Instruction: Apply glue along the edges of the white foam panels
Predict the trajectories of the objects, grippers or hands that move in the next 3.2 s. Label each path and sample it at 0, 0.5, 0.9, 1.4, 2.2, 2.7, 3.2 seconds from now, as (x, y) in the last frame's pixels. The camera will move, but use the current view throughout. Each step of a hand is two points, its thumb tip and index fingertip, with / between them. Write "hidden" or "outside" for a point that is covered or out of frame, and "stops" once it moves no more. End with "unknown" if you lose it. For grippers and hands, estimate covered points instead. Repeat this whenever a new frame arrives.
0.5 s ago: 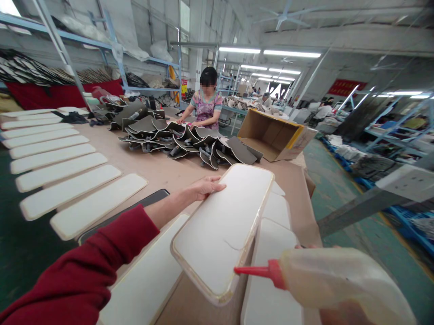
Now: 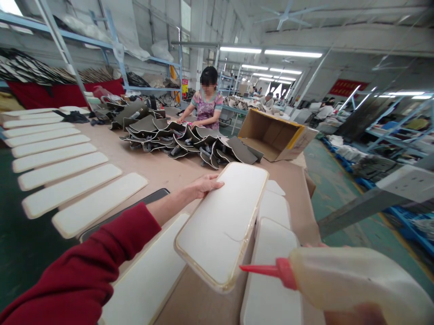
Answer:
white foam panel: (224, 221) (224, 223) (230, 226) (231, 224) (232, 225) (232, 224) (235, 228)
glue bottle with red nozzle: hidden hidden (316, 213) (300, 249) (308, 239) (313, 233) (315, 216)
left hand: (229, 187)/(228, 179) (228, 186)/(222, 177) (235, 194)/(234, 188) (229, 201)/(236, 187) (233, 203)/(239, 189) (232, 203)/(239, 192) (235, 206)/(243, 193)

